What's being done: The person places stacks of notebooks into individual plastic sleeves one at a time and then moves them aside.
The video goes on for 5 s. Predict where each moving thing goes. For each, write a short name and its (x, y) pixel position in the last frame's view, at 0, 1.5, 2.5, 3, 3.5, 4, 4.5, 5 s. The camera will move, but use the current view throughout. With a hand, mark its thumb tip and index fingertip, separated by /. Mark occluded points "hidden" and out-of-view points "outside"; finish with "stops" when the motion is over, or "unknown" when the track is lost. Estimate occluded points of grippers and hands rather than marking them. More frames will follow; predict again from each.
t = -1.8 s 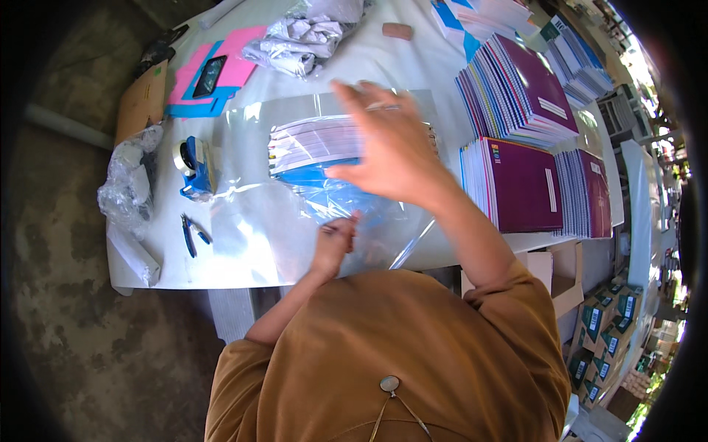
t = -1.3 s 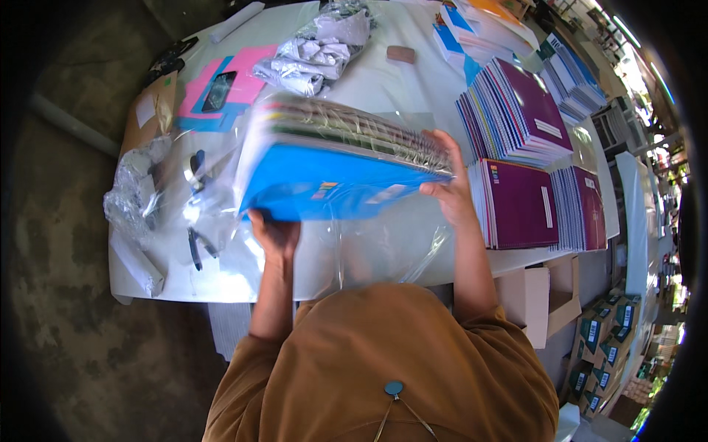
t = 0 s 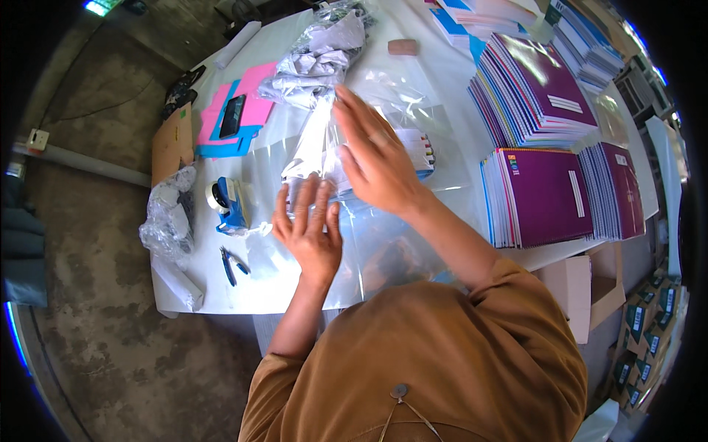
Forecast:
stack of spiral notebooks with purple and blue covers: (352, 162) (350, 163) (352, 170) (352, 174) (381, 234) (620, 174) (643, 191) (629, 190)
clear plastic wrapping sheet: (350, 152) (349, 163) (354, 169) (353, 176) (381, 234) (619, 173) (644, 190) (629, 190)
left hand: (333, 202)/(325, 183) (362, 199)/(369, 202) (227, 250)/(230, 252) (373, 199)/(371, 233) (314, 221)/(338, 220) (596, 140)/(593, 139) (635, 171)/(632, 169) (535, 148)/(523, 107)
right hand: (352, 158)/(361, 118) (379, 171)/(380, 161) (383, 176)/(386, 182) (384, 182)/(379, 180) (403, 258)/(379, 235) (630, 244)/(641, 233) (645, 245)/(659, 226) (627, 257)/(641, 261)

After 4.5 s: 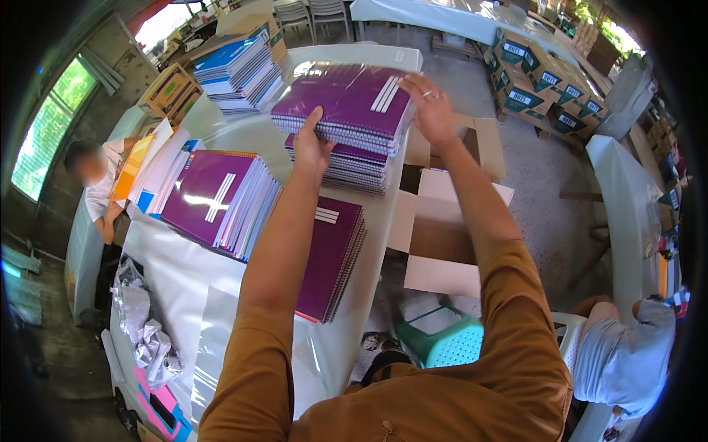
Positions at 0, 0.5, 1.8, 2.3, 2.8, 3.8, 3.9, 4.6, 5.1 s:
stack of spiral notebooks with purple and blue covers: (343, 104) (344, 123) stops
clear plastic wrapping sheet: (343, 102) (345, 123) stops
stack of spiral notebooks with blue and purple covers: (212, 197) (212, 197) (212, 197) (212, 197) (212, 209) (223, 403) (213, 413) (274, 408) (246, 409)
left hand: (316, 112)/(318, 112) (222, 292)/(189, 283) (312, 425)/(284, 426) (238, 322)/(227, 310) (193, 237)/(203, 237) outside/(163, 430) outside/(170, 437) (292, 441)/(277, 435) (263, 441)/(263, 435)
right hand: (414, 111)/(394, 86) (402, 165)/(416, 140) (331, 357)/(315, 343) (241, 161)/(248, 146) (230, 180)/(248, 175) (208, 327)/(198, 350) (206, 351)/(205, 374) (302, 402)/(282, 392) (272, 410)/(270, 392)

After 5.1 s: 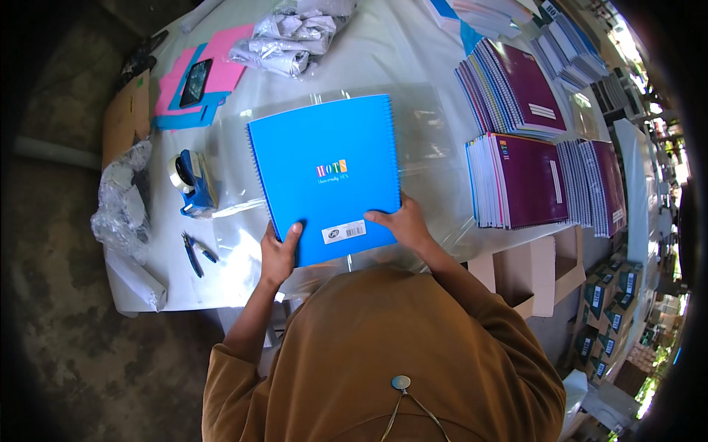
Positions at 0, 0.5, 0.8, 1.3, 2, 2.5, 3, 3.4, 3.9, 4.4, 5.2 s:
left hand: (300, 225)/(290, 215) (295, 211)/(281, 233) (278, 210)/(266, 224) (225, 193)/(218, 196) (231, 194)/(221, 194) (226, 204)/(219, 204) (230, 205)/(224, 195) (228, 205)/(224, 196) (226, 206)/(224, 197) (226, 206)/(224, 197) (269, 216)/(263, 226)
right hand: (366, 215)/(376, 199) (361, 200)/(370, 213) (374, 199)/(387, 217) (435, 189)/(441, 184) (441, 182)/(459, 168) (444, 180)/(469, 172) (452, 176)/(463, 173) (454, 172)/(457, 177) (452, 176)/(454, 176) (446, 179)/(459, 169) (427, 176)/(433, 188)

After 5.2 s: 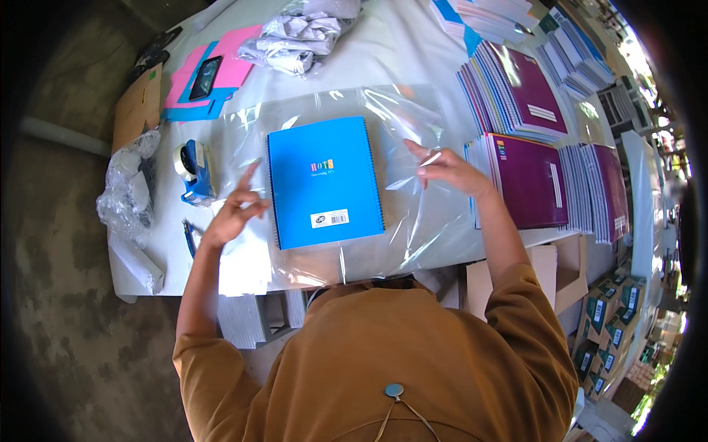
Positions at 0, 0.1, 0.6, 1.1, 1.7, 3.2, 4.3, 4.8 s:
clear plastic wrapping sheet: (332, 185) (332, 180) (327, 180) (324, 181) (326, 178) (328, 181) (328, 180) (321, 169)
left hand: (266, 206)/(260, 215) (290, 202)/(282, 212) (325, 211)/(325, 174) (299, 84)/(290, 82) (313, 176)/(304, 150) (187, 196)/(194, 199) (294, 144)/(252, 130) (248, 162)/(252, 146)
right hand: (420, 173)/(426, 185) (401, 171)/(407, 186) (322, 202)/(322, 207) (317, 208)/(325, 212) (316, 204)/(323, 211) (327, 203)/(308, 157) (321, 187)/(323, 125) (368, 167)/(384, 129)

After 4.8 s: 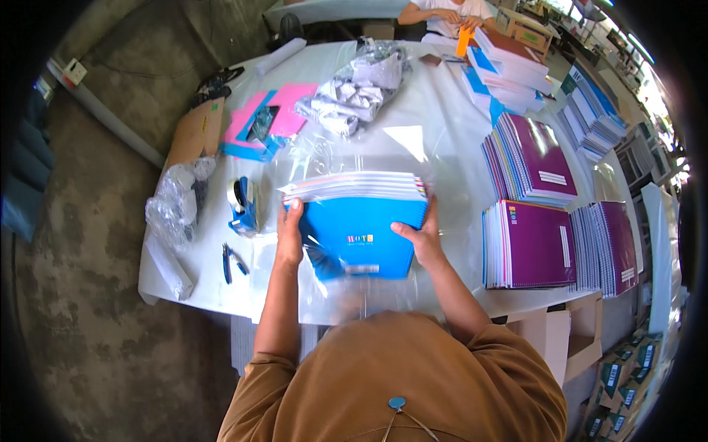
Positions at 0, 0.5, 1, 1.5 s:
stack of spiral notebooks with blue and purple covers: (357, 224) (361, 213) (363, 210) (368, 208)
clear plastic wrapping sheet: (357, 219) (361, 209) (363, 199) (369, 201)
left hand: (298, 202)/(302, 191) (245, 195)/(246, 160) (331, 228)/(328, 210) (354, 212)/(337, 168)
right hand: (396, 222)/(413, 192) (373, 280)/(394, 258) (358, 186)/(357, 155) (370, 236)/(365, 210)

